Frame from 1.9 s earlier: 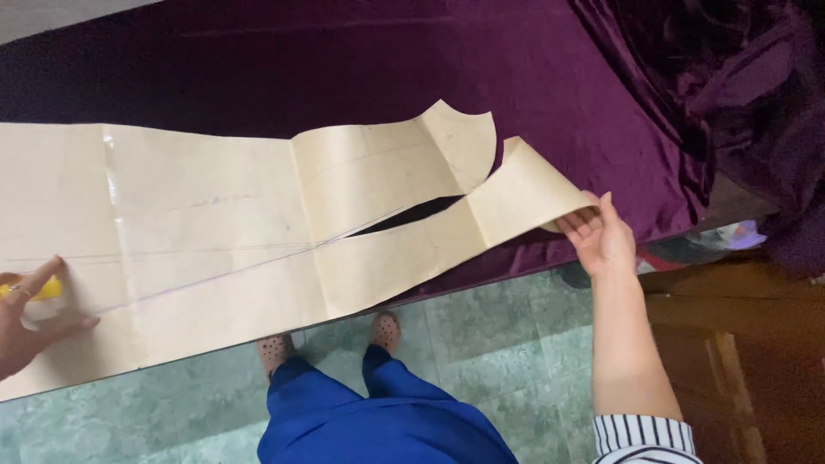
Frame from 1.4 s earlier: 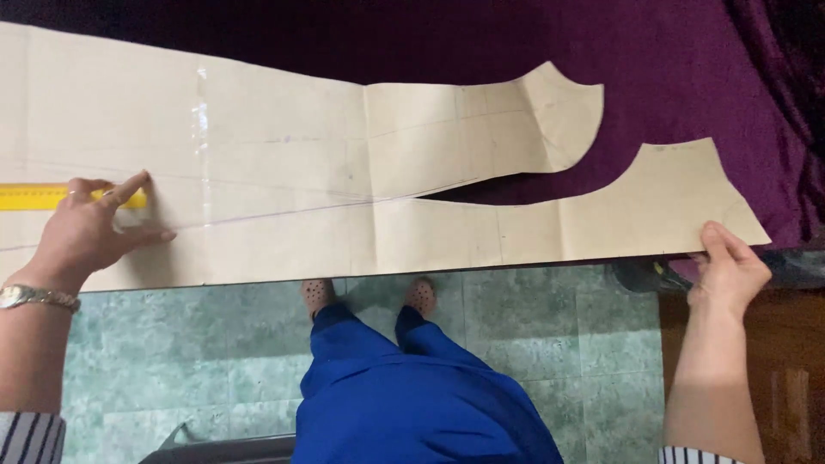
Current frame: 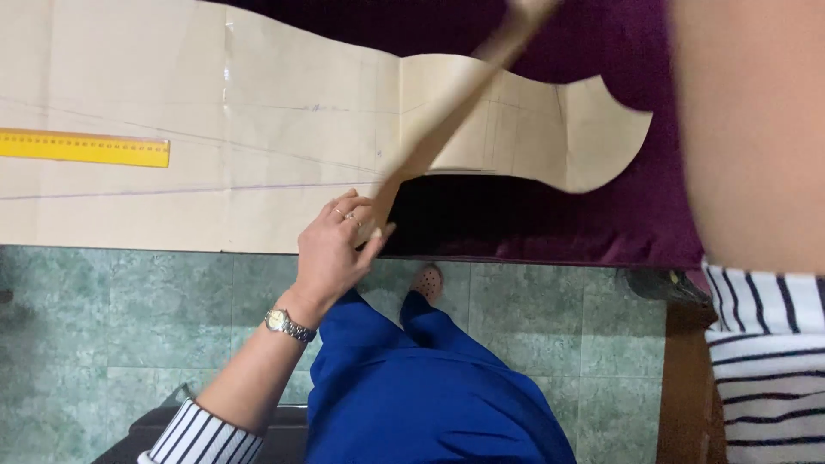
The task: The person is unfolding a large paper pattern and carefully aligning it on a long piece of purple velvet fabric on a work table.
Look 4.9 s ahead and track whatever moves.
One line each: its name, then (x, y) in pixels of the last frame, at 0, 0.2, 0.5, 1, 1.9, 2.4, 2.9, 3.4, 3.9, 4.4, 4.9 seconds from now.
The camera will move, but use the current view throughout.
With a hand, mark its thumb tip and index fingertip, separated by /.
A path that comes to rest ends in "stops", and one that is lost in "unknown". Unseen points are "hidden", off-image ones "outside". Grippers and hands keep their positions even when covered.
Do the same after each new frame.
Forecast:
large beige paper pattern: (387, 161) (353, 167) (367, 164) (393, 170) (405, 179) stops
purple velvet fabric: (632, 77) (632, 77) (632, 77) (632, 77) (685, 154) (692, 153) (693, 152) (698, 151) (701, 152) (700, 152) (746, 131)
left hand: (387, 232)/(375, 222) (368, 199)/(346, 225) (351, 183)/(324, 167) (407, 221)/(406, 227) (447, 252)/(460, 234) (445, 254)/(460, 237) (431, 265)/(444, 255) (445, 267)/(456, 257) (397, 267)/(404, 254) (340, 259)/(349, 252) (449, 270)/(464, 260)

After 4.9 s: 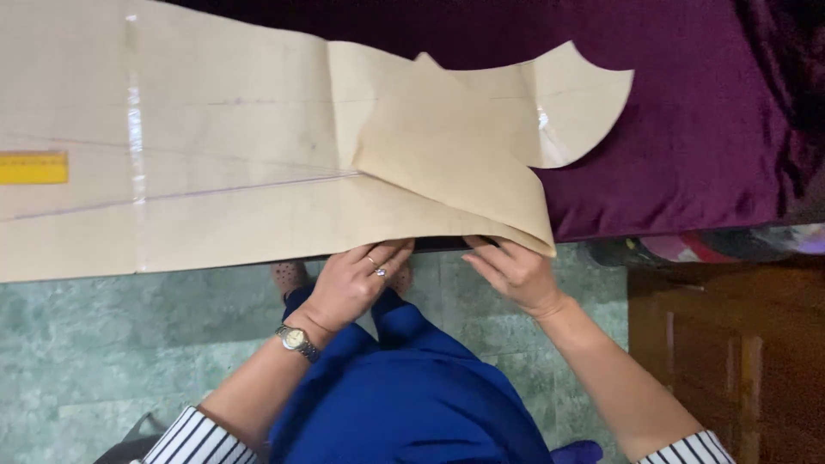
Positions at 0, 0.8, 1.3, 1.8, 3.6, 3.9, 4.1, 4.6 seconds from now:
large beige paper pattern: (340, 170) (340, 169) (338, 163) (338, 166) (321, 177) (317, 182) (315, 181) (361, 158)
purple velvet fabric: (670, 90) (659, 50) (614, 38) stops
left hand: (395, 261)/(410, 249) (434, 275)/(447, 259) (166, 176)/(153, 151) (113, 179)/(55, 150) unknown
right hand: (469, 252)/(470, 242) (564, 233)/(588, 195) (435, 245)/(439, 182) (459, 222)/(443, 183) (695, 225)/(709, 228) (692, 227)/(707, 230) (692, 220)/(706, 226) (692, 213)/(713, 223)

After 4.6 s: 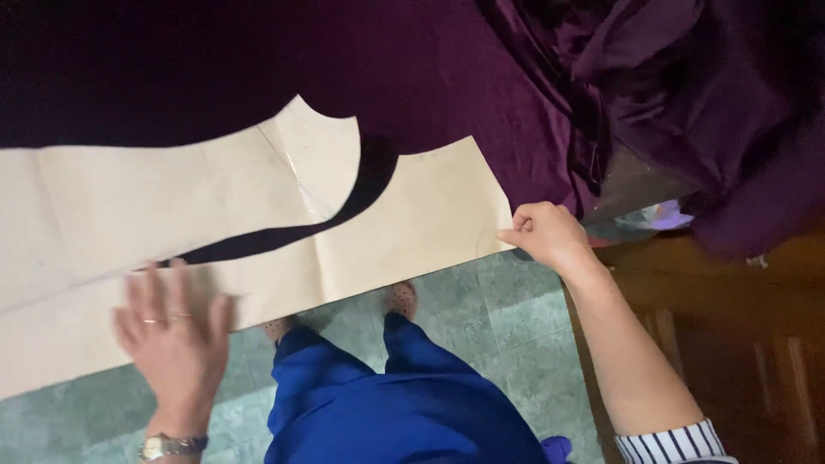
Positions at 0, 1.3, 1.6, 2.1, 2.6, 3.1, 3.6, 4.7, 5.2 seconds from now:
large beige paper pattern: (67, 276) (112, 262) (111, 264) (129, 270) (115, 273) (108, 274) (109, 275) (72, 282) (70, 285)
purple velvet fabric: (412, 77) (412, 77) (412, 77) (412, 77) (412, 77) (417, 87) (418, 89) (383, 45) (401, 77)
left hand: (225, 295)/(175, 263) (199, 293)/(119, 277) (198, 293)/(119, 276) (400, 314)/(406, 303) (435, 287)/(436, 245) (418, 285)/(425, 245) (417, 285)/(426, 249) (432, 284)/(428, 246) (337, 313)/(336, 301)
right hand: (499, 234)/(519, 241) (501, 225)/(515, 238) (502, 230)/(517, 241) (503, 214)/(507, 220) (528, 262)/(515, 204) (538, 249)/(528, 197) (539, 247)/(531, 200) (510, 125)/(514, 88) (514, 236)/(511, 222)

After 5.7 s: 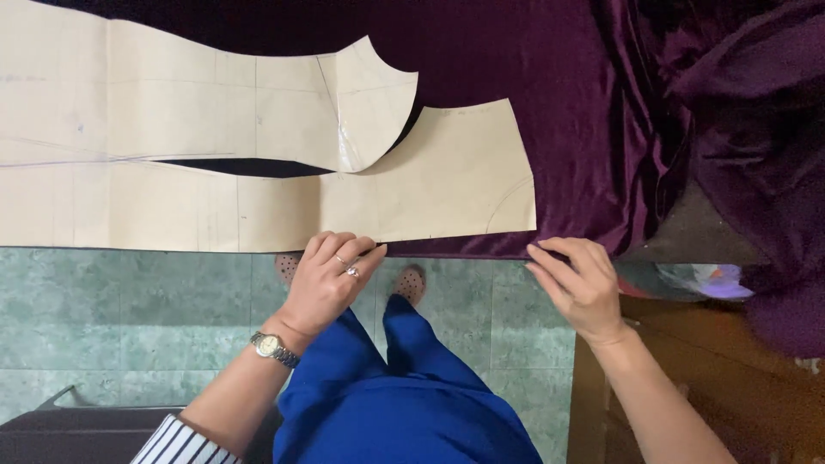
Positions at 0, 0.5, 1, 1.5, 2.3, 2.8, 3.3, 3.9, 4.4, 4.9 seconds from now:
large beige paper pattern: (108, 155) (108, 155) (101, 156) (135, 152) (114, 158) (107, 159) (107, 158) (110, 160) (104, 159) (131, 157)
left hand: (378, 256)/(382, 252) (377, 259)/(385, 250) (40, 214)/(32, 197) (68, 217)/(29, 203) (123, 222)/(52, 182) unknown
right hand: (532, 262)/(530, 250) (529, 250)/(524, 247) (520, 202)/(545, 176) (521, 196)/(545, 177) (533, 222)/(548, 236) (535, 220)/(552, 237) (534, 222)/(553, 235) (537, 223)/(553, 233) (537, 229)/(552, 230) (530, 226)/(544, 232)

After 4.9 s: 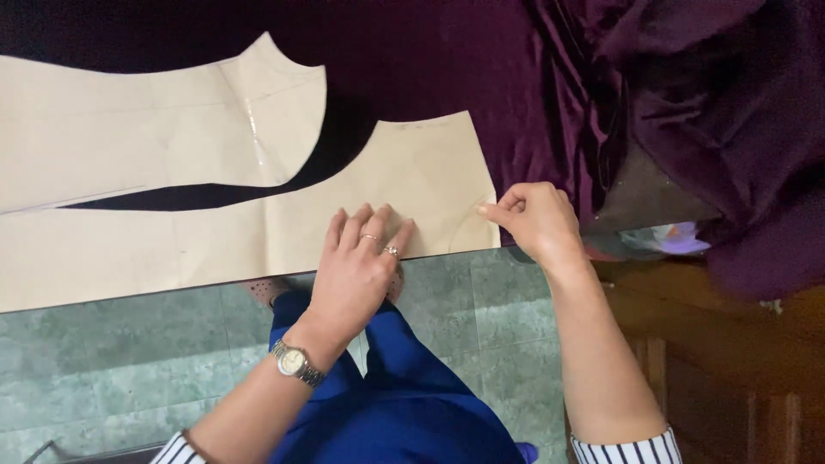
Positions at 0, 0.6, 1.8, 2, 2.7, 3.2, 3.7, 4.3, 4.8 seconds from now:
large beige paper pattern: (28, 201) (84, 183) outside outside outside outside outside (7, 203) (35, 203)
left hand: (397, 253)/(409, 225) (438, 276)/(473, 244) (430, 258)/(442, 246) (435, 261)/(441, 254) (108, 272)/(114, 240) (183, 247)/(205, 218) (244, 224)/(225, 202) stops
right hand: (482, 213)/(498, 216) (482, 211)/(498, 217) (459, 182)/(455, 161) (422, 180)/(402, 150) (380, 208)/(389, 151) (380, 210)/(383, 157) (378, 209)/(381, 159) (454, 204)/(498, 167) (500, 207)/(528, 207)

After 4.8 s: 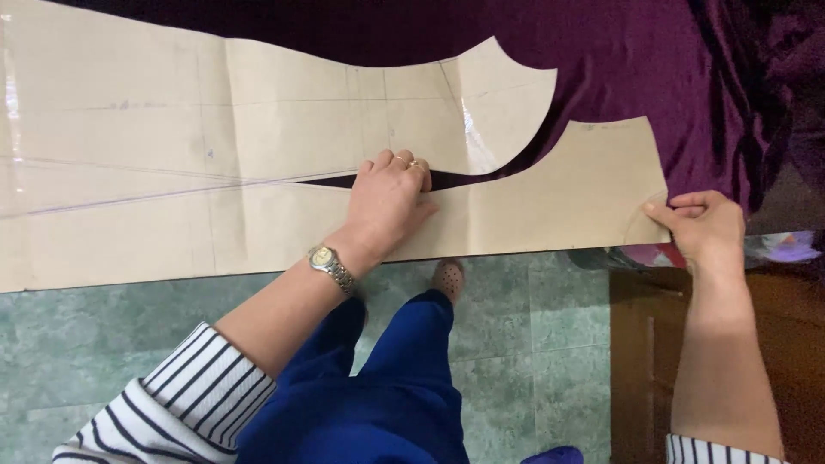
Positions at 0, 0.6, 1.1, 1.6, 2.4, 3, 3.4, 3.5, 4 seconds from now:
large beige paper pattern: (240, 178) (244, 179) (242, 179) (241, 180) (276, 174) (321, 181) (330, 181) (329, 180) (252, 187)
left hand: (431, 207)/(421, 190) (421, 200)/(411, 195) (412, 193)/(408, 199) (420, 199)/(414, 187) (471, 245)/(476, 212) (483, 248)/(492, 211) (488, 248)/(492, 208) (487, 249)/(491, 208) (482, 249)/(494, 210)
right hand: (647, 205)/(673, 206) (655, 210)/(676, 208) (660, 211)/(679, 212) (657, 214)/(676, 212) (659, 213)/(673, 201) (656, 215)/(661, 214) (657, 214)/(661, 214) (657, 214)/(661, 214) (646, 215)/(656, 208)

